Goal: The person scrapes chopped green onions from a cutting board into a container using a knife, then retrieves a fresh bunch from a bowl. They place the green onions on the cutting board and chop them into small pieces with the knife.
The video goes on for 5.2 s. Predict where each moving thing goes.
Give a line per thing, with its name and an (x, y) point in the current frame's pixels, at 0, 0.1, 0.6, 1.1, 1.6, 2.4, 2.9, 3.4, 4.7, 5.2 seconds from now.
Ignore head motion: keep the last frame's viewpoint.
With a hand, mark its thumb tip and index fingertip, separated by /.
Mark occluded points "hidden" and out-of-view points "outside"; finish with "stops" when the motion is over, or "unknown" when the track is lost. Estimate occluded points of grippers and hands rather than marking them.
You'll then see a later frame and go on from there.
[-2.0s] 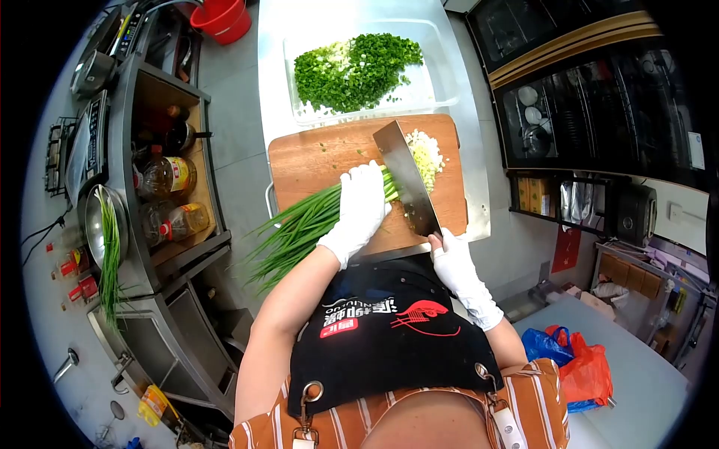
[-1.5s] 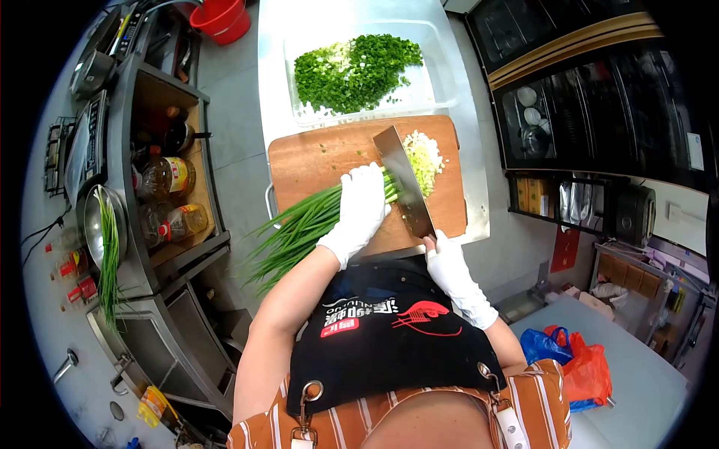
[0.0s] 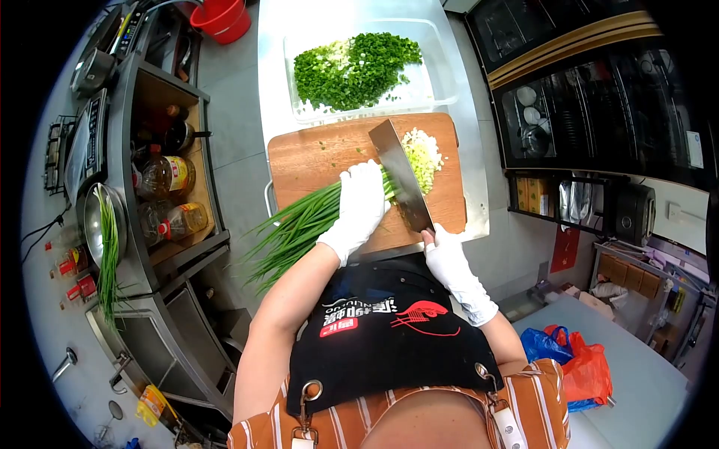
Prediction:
right hand: (424, 231)/(430, 235) (420, 226)/(426, 229) (422, 235)/(429, 239) (415, 216)/(418, 214) (425, 224)/(431, 226) (416, 225)/(423, 228) (419, 232)/(426, 234) (423, 223)/(423, 219) (415, 225)/(421, 228) (424, 234)/(430, 237)

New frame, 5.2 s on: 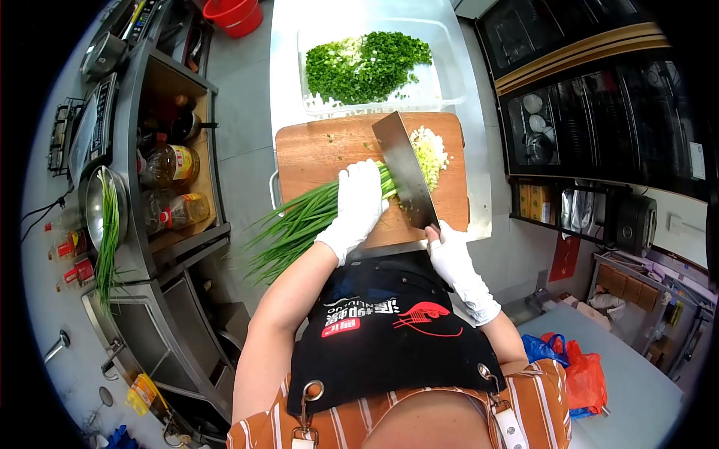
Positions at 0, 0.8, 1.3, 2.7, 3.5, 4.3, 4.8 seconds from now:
steel cleaver: (407, 173) (397, 170) (397, 162) (389, 168) (398, 164) (397, 174) (394, 174)
right hand: (428, 230)/(433, 234) (417, 224)/(424, 227) (413, 212)/(417, 212) (410, 221)/(419, 226) (422, 217)/(426, 219) (424, 230)/(429, 233) (418, 228)/(424, 231)

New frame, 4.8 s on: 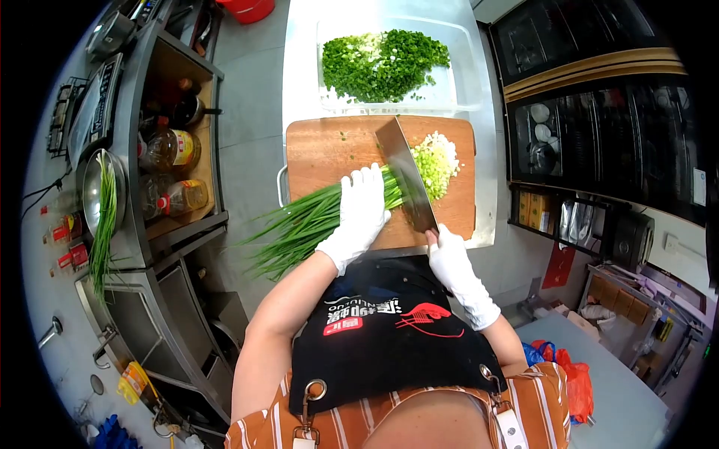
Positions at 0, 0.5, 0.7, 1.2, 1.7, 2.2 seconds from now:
steel cleaver: (407, 177) (402, 178) (401, 168) (415, 174) (407, 182) (392, 165)
right hand: (427, 233)/(433, 237) (420, 231)/(428, 236) (418, 220)/(424, 221) (435, 234)/(438, 235) (427, 235)/(432, 237) (416, 218)/(421, 219)

